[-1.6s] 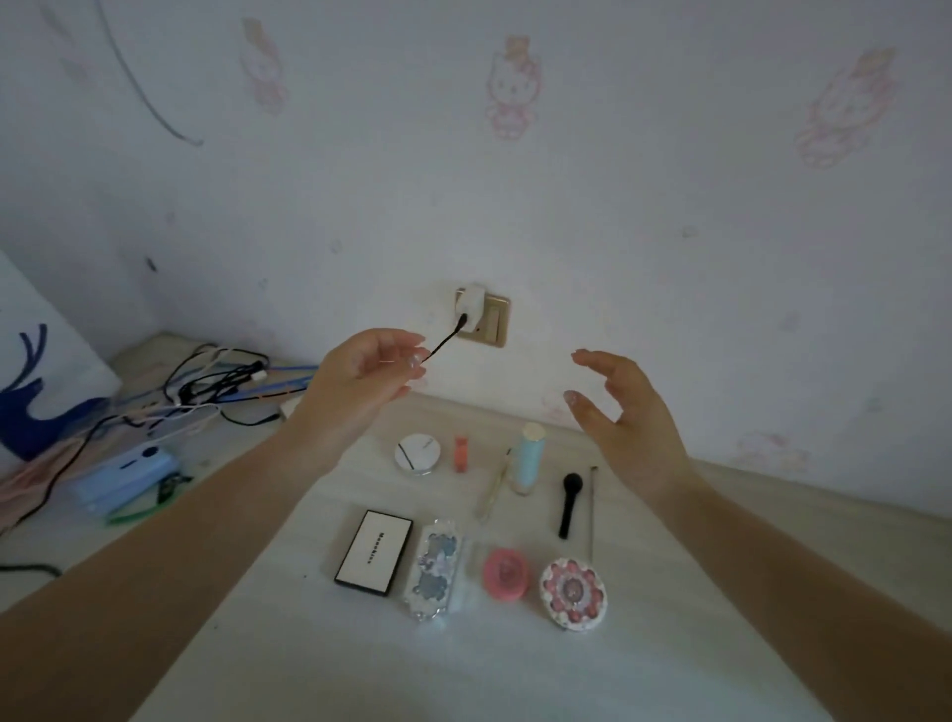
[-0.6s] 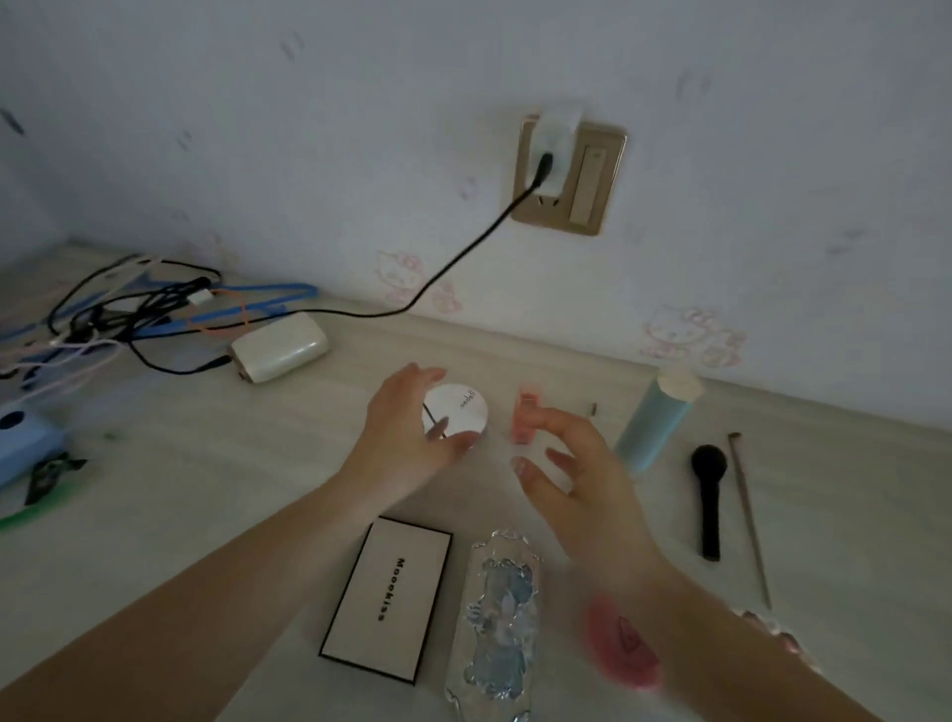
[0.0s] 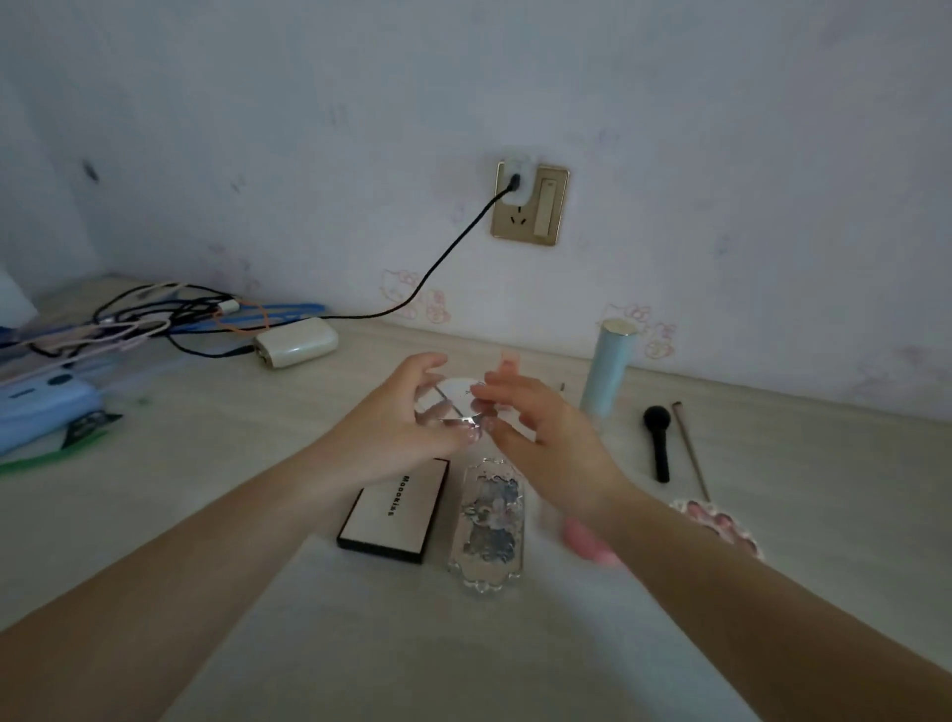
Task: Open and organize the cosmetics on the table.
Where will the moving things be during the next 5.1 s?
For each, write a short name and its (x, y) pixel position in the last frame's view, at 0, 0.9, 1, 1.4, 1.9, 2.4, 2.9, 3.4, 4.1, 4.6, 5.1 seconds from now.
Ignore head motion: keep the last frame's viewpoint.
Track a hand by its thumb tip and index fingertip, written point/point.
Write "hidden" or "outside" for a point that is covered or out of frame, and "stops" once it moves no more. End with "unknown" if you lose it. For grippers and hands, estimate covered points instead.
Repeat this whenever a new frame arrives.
round white powder compact: (454, 403) (376, 542) (375, 500) (361, 387) (383, 349) (386, 368) (401, 382) (402, 373) (391, 366) stops
coral lip gloss bottle: (507, 375) (507, 375) (507, 375) (507, 375) (507, 375) (507, 375) hidden hidden (505, 389) (501, 386) (486, 392)
left hand: (480, 436)/(452, 355) (420, 419)/(429, 442) (413, 404)/(433, 422) (389, 353)/(401, 363) (383, 333)/(401, 333) (416, 394)/(384, 357) (420, 416)/(400, 384) (424, 402)/(388, 378) (496, 376)/(489, 337) (501, 398)/(503, 388) (489, 402)/(490, 390)
right hand: (483, 419)/(465, 385) (421, 430)/(443, 469) (413, 410)/(440, 439) (413, 366)/(416, 366) (432, 331)/(432, 344) (446, 337)/(450, 350) (472, 359)/(459, 341) (455, 369)/(452, 353) (509, 357)/(494, 334) (512, 361)/(497, 343) (493, 362)/(528, 387)

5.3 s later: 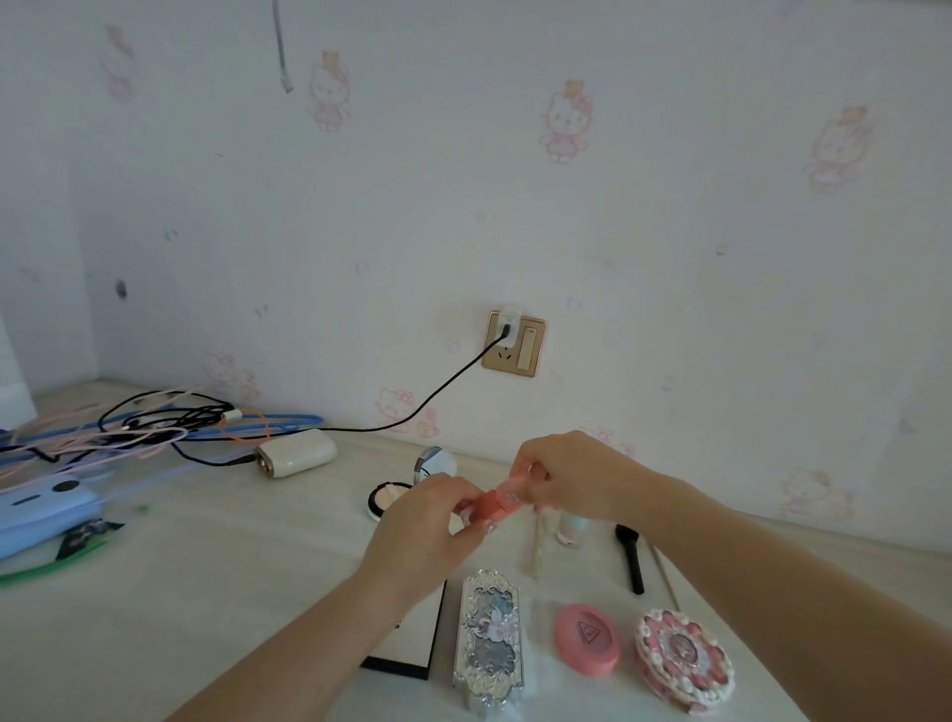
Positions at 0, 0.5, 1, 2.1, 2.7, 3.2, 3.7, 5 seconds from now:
coral lip gloss bottle: (486, 508) (477, 510) (475, 514) (453, 510) (447, 502) (457, 513) (459, 515) (464, 503)
coral lip gloss cap with applicator: (513, 493) (505, 497) (505, 509) (526, 492) (509, 488) (487, 489) (474, 497) (474, 491)
left hand: (492, 521)/(491, 511) (483, 522)/(483, 509) (481, 523)/(482, 507) (465, 520)/(459, 506) (458, 513)/(452, 506) (469, 509)/(455, 513) (473, 519)/(455, 514) (546, 549)/(537, 525)
right hand: (508, 488)/(514, 486) (494, 489)/(507, 497) (495, 494)/(506, 502) (520, 502)/(510, 478) (504, 494)/(510, 487) (481, 498)/(487, 488) (470, 502)/(473, 493) (589, 545)/(580, 522)

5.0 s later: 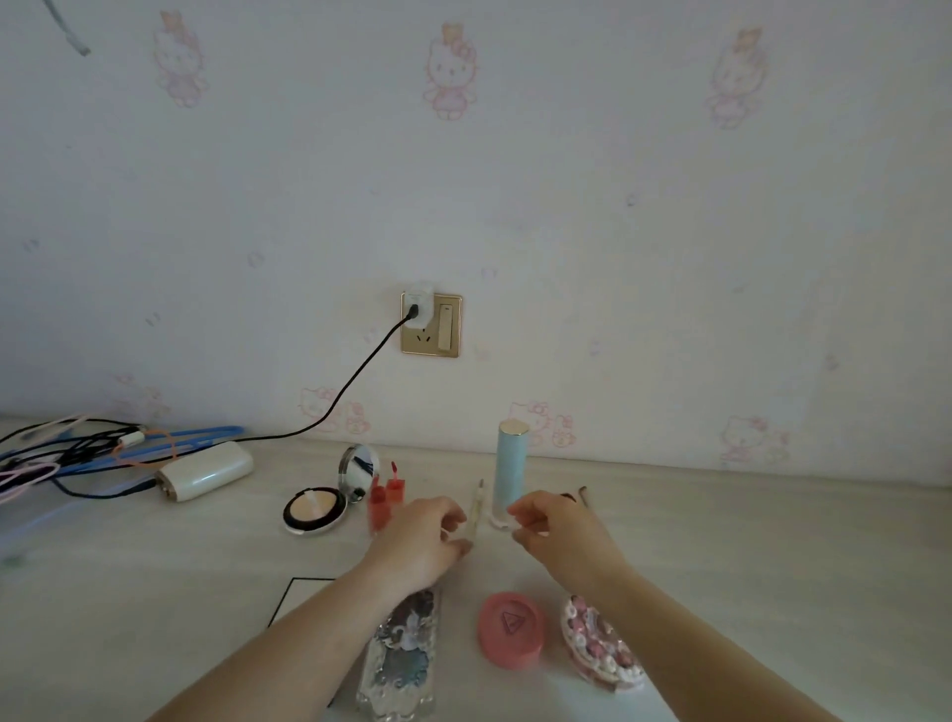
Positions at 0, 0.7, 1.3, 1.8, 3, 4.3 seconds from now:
slim yellow makeup brush: (476, 512) (463, 504) (434, 438) (439, 418) (461, 520) (456, 553)
left hand: (473, 538)/(465, 513) (447, 530)/(431, 531) (409, 482)/(402, 481) (392, 470)/(389, 474) (445, 519)/(438, 520) (481, 487)/(468, 473)
right hand: (515, 528)/(507, 505) (479, 527)/(471, 514) (413, 445)/(421, 456) (422, 418)/(422, 427) (452, 515)/(473, 507) (522, 468)/(530, 462)

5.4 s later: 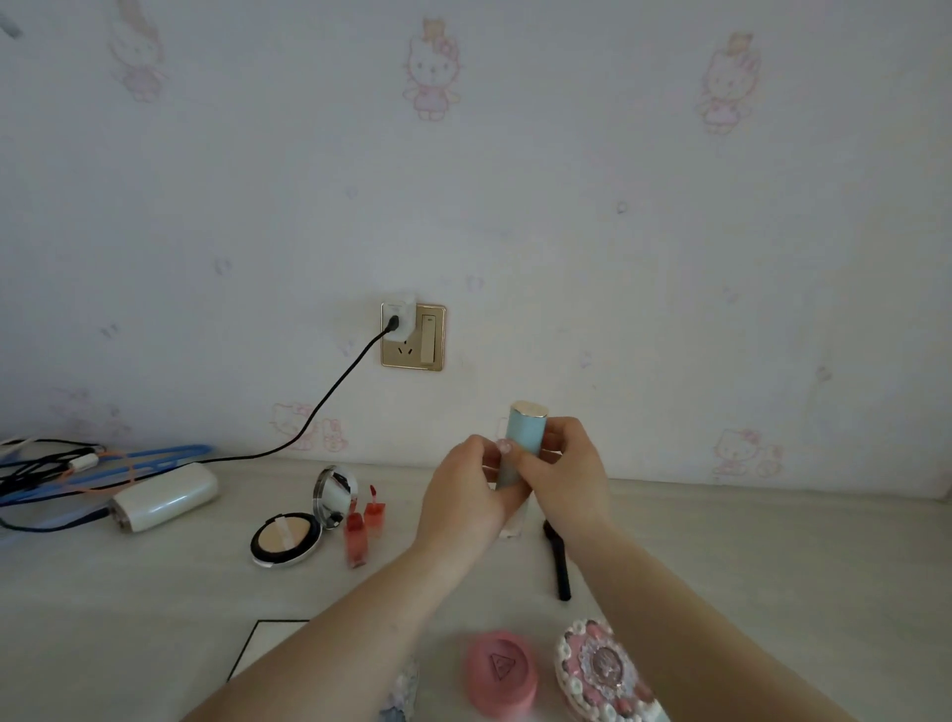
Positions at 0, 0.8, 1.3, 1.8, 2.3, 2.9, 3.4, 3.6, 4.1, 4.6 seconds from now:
light blue pump bottle: (513, 476) (478, 493) (475, 507) (476, 504) stops
light blue bottle cap: (527, 424) (549, 447) (523, 517) (514, 524) stops
black powder brush: (559, 560) (559, 560) (559, 560) (559, 560) (559, 560) (584, 543) (599, 531) (582, 530) (306, 704) outside
thin pink eyeshadow brush: (590, 563) (590, 563) (590, 563) (590, 563) (590, 563) (618, 547) (654, 535) (663, 518) (496, 692) outside
left hand: (530, 471)/(508, 459) (495, 473)/(470, 461) (491, 494)/(468, 477) (493, 495)/(468, 477) (545, 529)/(549, 515) (557, 548)/(563, 523) (564, 541)/(564, 521) (549, 544)/(540, 520) (309, 701)/(293, 670) outside
right hand: (501, 439)/(527, 426) (540, 453)/(553, 435) (518, 527)/(519, 476) (511, 539)/(511, 480) (608, 522)/(612, 484) (634, 550)/(627, 541) (642, 536)/(644, 531) (638, 508)/(635, 512) (494, 628)/(448, 618) outside

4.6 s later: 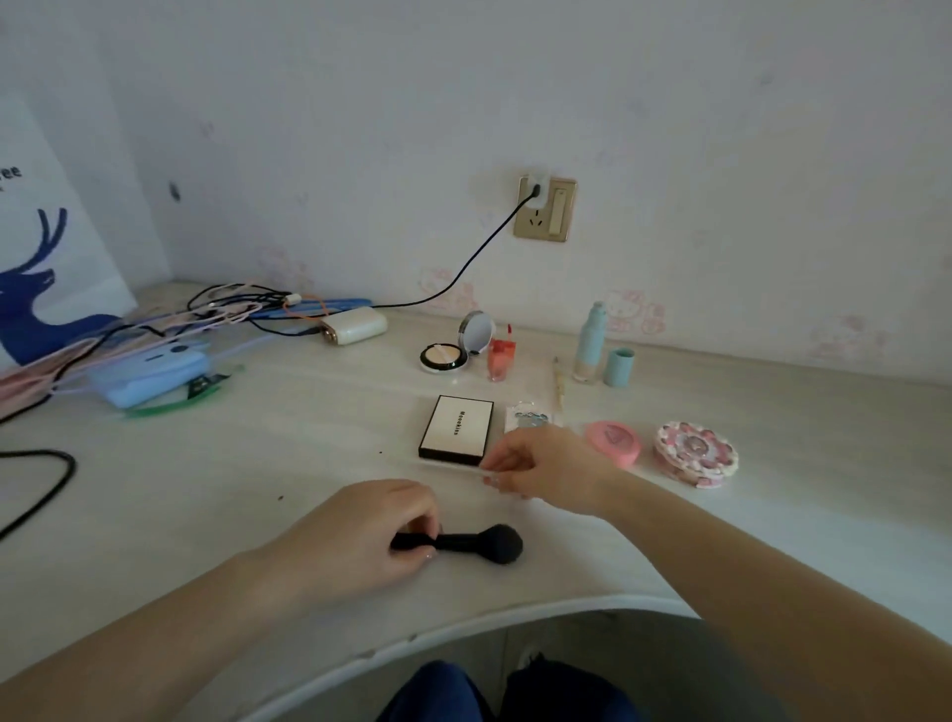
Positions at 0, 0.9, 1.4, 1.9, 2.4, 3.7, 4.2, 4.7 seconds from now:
thin pink eyeshadow brush: (473, 470) (485, 512) stops
black and white Moonkiss palette: (457, 429) (457, 429) (457, 429) (457, 429) (456, 429) (420, 361) (408, 378) (401, 397)
left hand: (433, 552)/(434, 532) (432, 540)/(438, 527) (432, 536)/(444, 511) (430, 486)/(432, 473) (453, 431)/(417, 446) (420, 346)/(442, 349) (380, 360)/(400, 374) (405, 448)/(404, 401)
right hand: (493, 482)/(482, 472) (527, 515)/(510, 497) (529, 511)/(516, 493) (522, 488)/(513, 464) (437, 398)/(463, 376) (424, 346)/(427, 343) (460, 350)/(452, 338) (453, 380)/(444, 373)

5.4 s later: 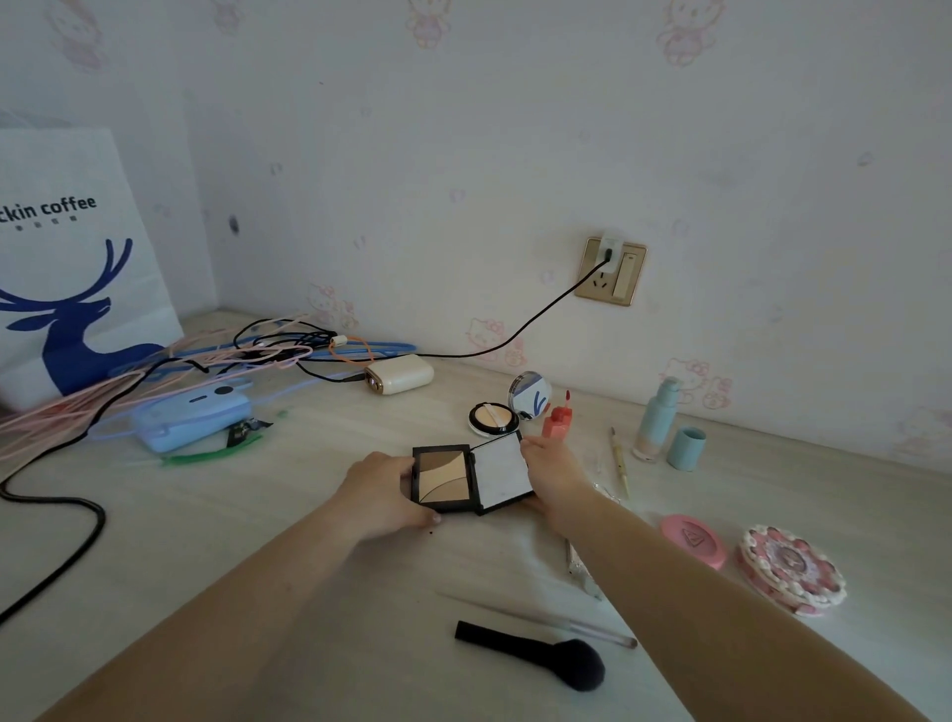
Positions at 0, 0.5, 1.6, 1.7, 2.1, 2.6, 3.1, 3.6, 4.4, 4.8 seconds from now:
black and white Moonkiss palette: (470, 476) (466, 477) (499, 487) stops
ornate silver-blue eyeshadow palette: (586, 560) (586, 560) (627, 549) (631, 543) (662, 497) (680, 461) (645, 425) (639, 449) (637, 485) (614, 505)
left hand: (440, 518)/(433, 474) (436, 515)/(423, 473) (610, 580)/(578, 502) (620, 580)/(589, 501) (615, 530)/(631, 443) (633, 496)/(638, 414) (567, 397)/(584, 400) (591, 414)/(604, 420) (577, 502)/(601, 497) (565, 506)/(584, 511)
right hand: (527, 453)/(516, 461) (510, 453)/(499, 458) (622, 507)/(606, 490) (618, 506)/(604, 488) (602, 469)/(596, 470) (621, 420)/(594, 421) (606, 445)/(592, 411) (594, 429)/(584, 433) (635, 437)/(629, 465) (614, 456)/(595, 486)

